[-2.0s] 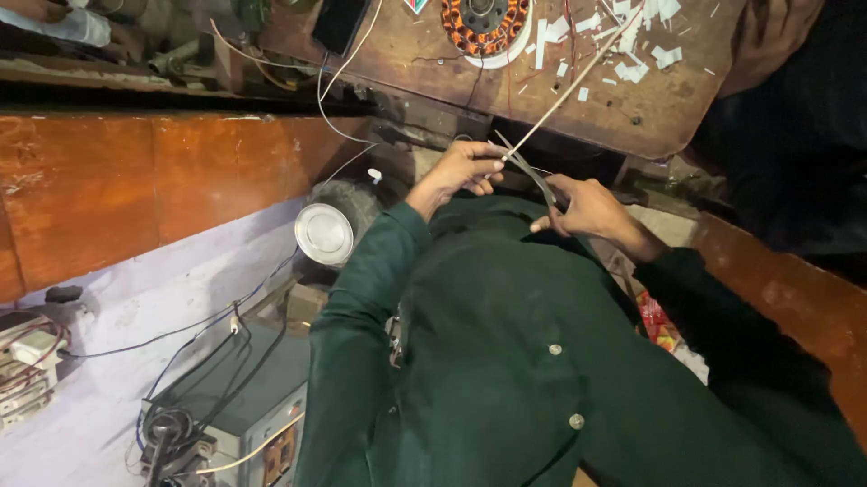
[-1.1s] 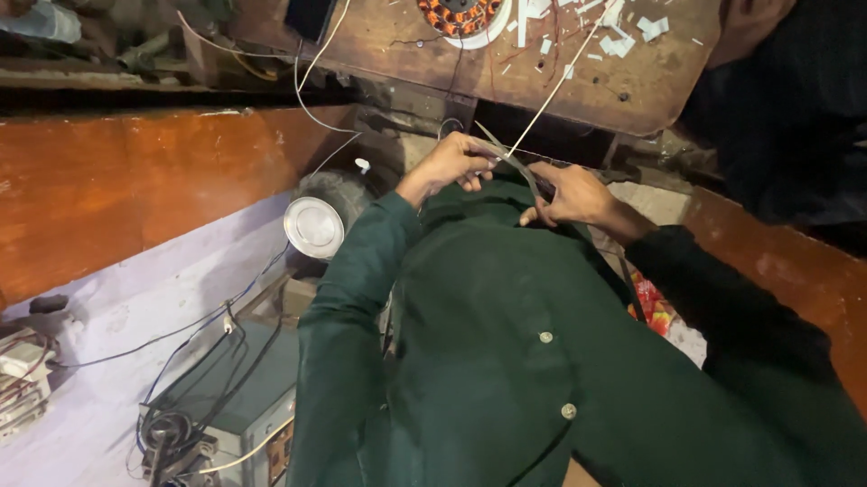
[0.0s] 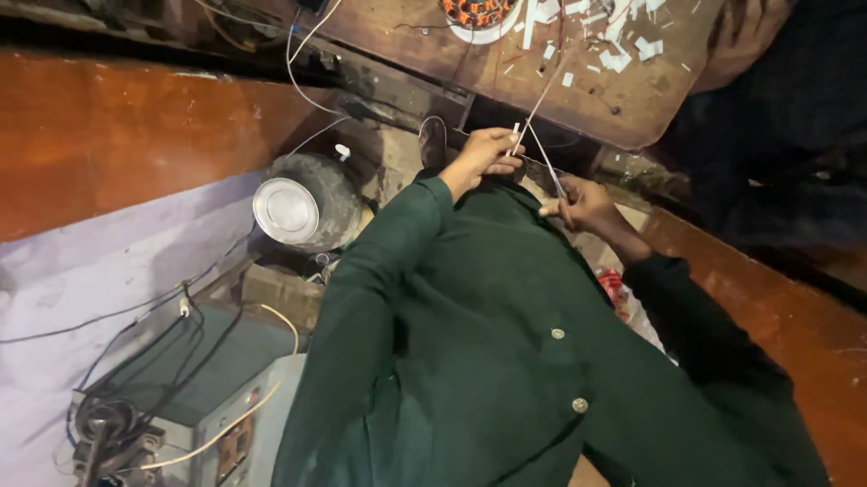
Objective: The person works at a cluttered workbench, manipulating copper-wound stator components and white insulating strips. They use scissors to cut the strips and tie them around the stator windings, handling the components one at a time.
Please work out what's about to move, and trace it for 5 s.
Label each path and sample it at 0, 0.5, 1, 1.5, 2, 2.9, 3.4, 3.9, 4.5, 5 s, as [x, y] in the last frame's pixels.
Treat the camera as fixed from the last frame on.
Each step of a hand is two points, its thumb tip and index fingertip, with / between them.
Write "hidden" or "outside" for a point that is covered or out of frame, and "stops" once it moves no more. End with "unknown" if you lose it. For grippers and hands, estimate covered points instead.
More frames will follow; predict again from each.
metal scissors: [553, 172] [550, 175] [549, 145] [601, 66] stops
long white insulating sleeve: [549, 85] [552, 77] [579, 67] [584, 53] stops
short white sleeve piece: [515, 134] [514, 140] [504, 140] [495, 139] [508, 143] [458, 92] [522, 147] [584, 88] [564, 65] [555, 62]
left hand: [525, 128]/[532, 127] [519, 139]/[526, 131] [517, 130]/[528, 124] [496, 147]/[503, 130] [509, 154]/[496, 110] [433, 85]/[439, 86] [514, 129]/[533, 117] [519, 97]/[519, 84] [523, 85]/[521, 81] [517, 84]/[516, 79]
right hand: [544, 211]/[545, 192] [541, 209]/[540, 188] [541, 185]/[540, 163] [598, 114]/[611, 77] [509, 143]/[505, 140] [450, 89]/[444, 93] [517, 151]/[510, 155] [581, 92]/[576, 85] [564, 65]/[558, 60] [553, 60]/[551, 60]

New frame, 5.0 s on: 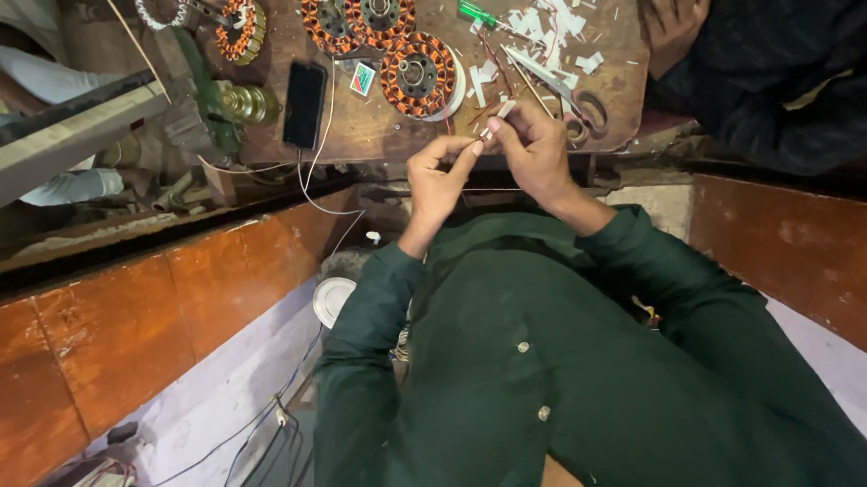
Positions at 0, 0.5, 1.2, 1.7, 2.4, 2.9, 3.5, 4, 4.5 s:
short white sleeve piece: [499, 119] [499, 120] [500, 126] [494, 131] [482, 131] [506, 122] [497, 99] [455, 141] [436, 130]
short white sleeve piece: hidden hidden hidden [494, 140] [488, 139] [516, 116] hidden hidden [437, 132]
left hand: [476, 146]/[474, 142] [479, 149]/[477, 145] [480, 150]/[478, 146] [476, 158]/[476, 151] [470, 151]/[462, 143] [486, 145]/[483, 140] [464, 124]/[466, 118] [477, 179]/[486, 153] [478, 208]/[484, 190]
right hand: [493, 121]/[493, 120] [494, 122]/[495, 124] [493, 127]/[494, 130] [502, 116]/[491, 118] [490, 157]/[474, 148] [503, 124]/[503, 129] [489, 101]/[490, 109] [458, 140]/[448, 123] [454, 138]/[455, 130]

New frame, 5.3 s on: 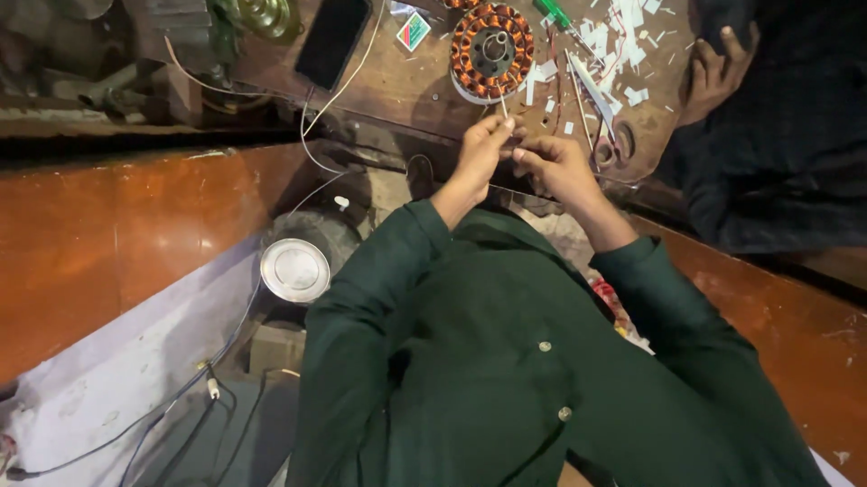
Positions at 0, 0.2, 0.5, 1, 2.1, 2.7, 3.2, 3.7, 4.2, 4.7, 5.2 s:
short white sleeve piece: [504, 108] [492, 109] [483, 112] [481, 101] [505, 104] stops
short white sleeve piece: hidden hidden hidden hidden hidden [506, 116] [508, 117] [505, 122] [503, 109] [535, 103] [535, 103]
left hand: [512, 113]/[523, 115] [487, 123]/[489, 112] [474, 130]/[475, 110] [431, 113]/[429, 107] [516, 108]/[510, 121] [499, 136]/[510, 141] [500, 145]/[497, 147] [500, 136]/[510, 140] [507, 123]/[506, 130] [463, 113]/[452, 104] [436, 134]/[429, 122]
right hand: [516, 153]/[511, 151] [522, 113]/[519, 93] [501, 104]/[502, 96] [507, 96]/[501, 110] [529, 149]/[524, 159] [502, 168]/[512, 157] [509, 157]/[517, 143] [504, 165]/[508, 170] [518, 163]/[522, 170] [634, 111]/[683, 85] [702, 91]/[775, 78]

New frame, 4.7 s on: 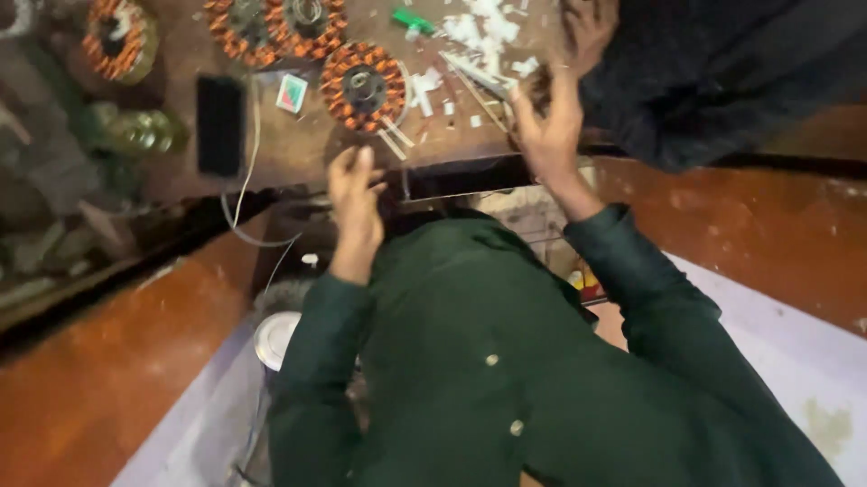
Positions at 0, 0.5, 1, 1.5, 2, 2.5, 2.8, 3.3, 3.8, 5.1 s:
short white sleeve piece: [398, 133] [398, 133] [398, 133] [425, 117] [426, 110] [425, 106] [424, 104] [423, 99] [420, 97] [418, 108]
left hand: [365, 153]/[356, 145] [350, 180]/[342, 169] [358, 157]/[351, 151] [396, 122]/[382, 94] [402, 119]/[397, 102] stops
right hand: [518, 93]/[550, 52] [573, 49]/[635, 10] [439, 117]/[437, 91] [434, 127]/[436, 113] [441, 115]/[447, 108] [432, 120]/[432, 95] [420, 113]/[416, 96] [416, 108]/[413, 93] [415, 104]/[415, 96] [411, 112]/[409, 96]

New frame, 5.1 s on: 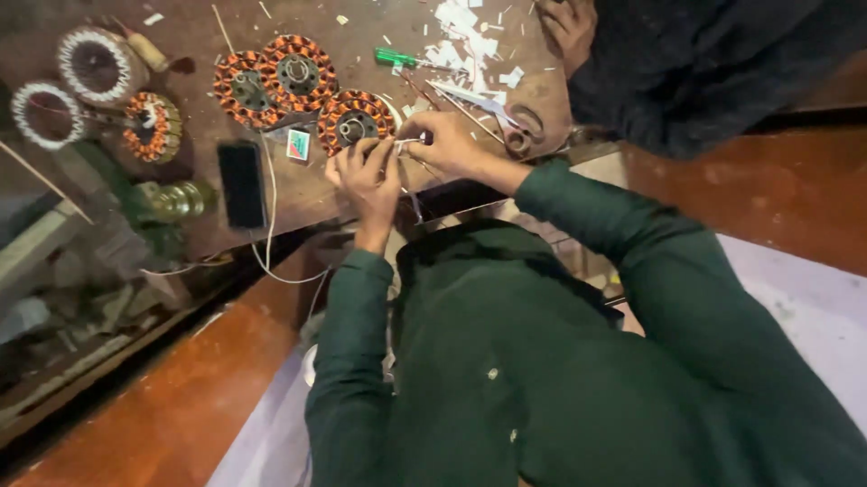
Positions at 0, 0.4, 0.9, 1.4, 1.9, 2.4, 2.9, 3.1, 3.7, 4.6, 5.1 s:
right hand: [403, 145]/[399, 130] [404, 147]/[401, 136] [407, 148]/[400, 133] [404, 142]/[406, 136] [402, 148]/[400, 139] [404, 143]/[403, 135] [450, 70]/[444, 55] [437, 99]/[429, 81] [394, 144]/[394, 140] [400, 148]/[400, 139] [400, 148]/[393, 132]

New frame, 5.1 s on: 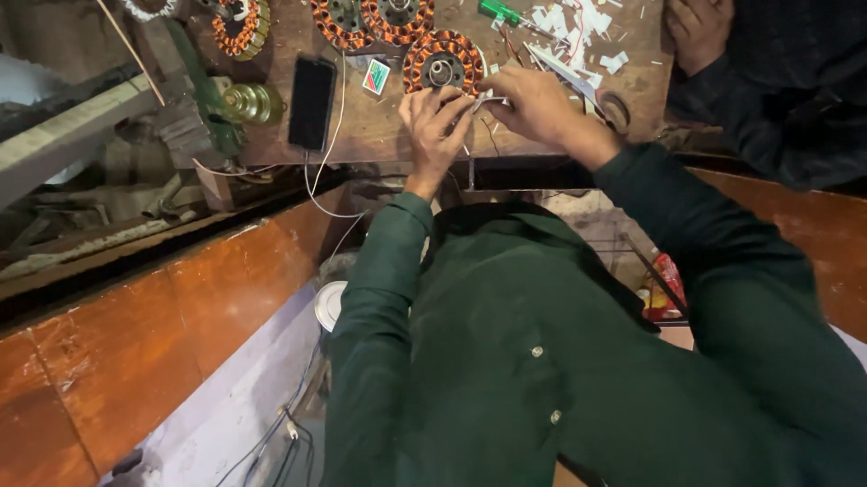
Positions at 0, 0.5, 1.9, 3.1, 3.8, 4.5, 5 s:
short white sleeve piece: [490, 99] [477, 100] [469, 121] stops
left hand: [471, 111]/[470, 98] [472, 110]/[471, 97] [383, 303]/[385, 302] [431, 291]/[424, 286] [427, 293]/[420, 290] [430, 290]/[426, 288] [428, 285]/[426, 283]
right hand: [483, 104]/[480, 85] [474, 102]/[477, 95] [680, 85]/[794, 32] [712, 58]/[685, 44] [686, 64]/[679, 43] [678, 57]/[682, 11] [704, 53]/outside

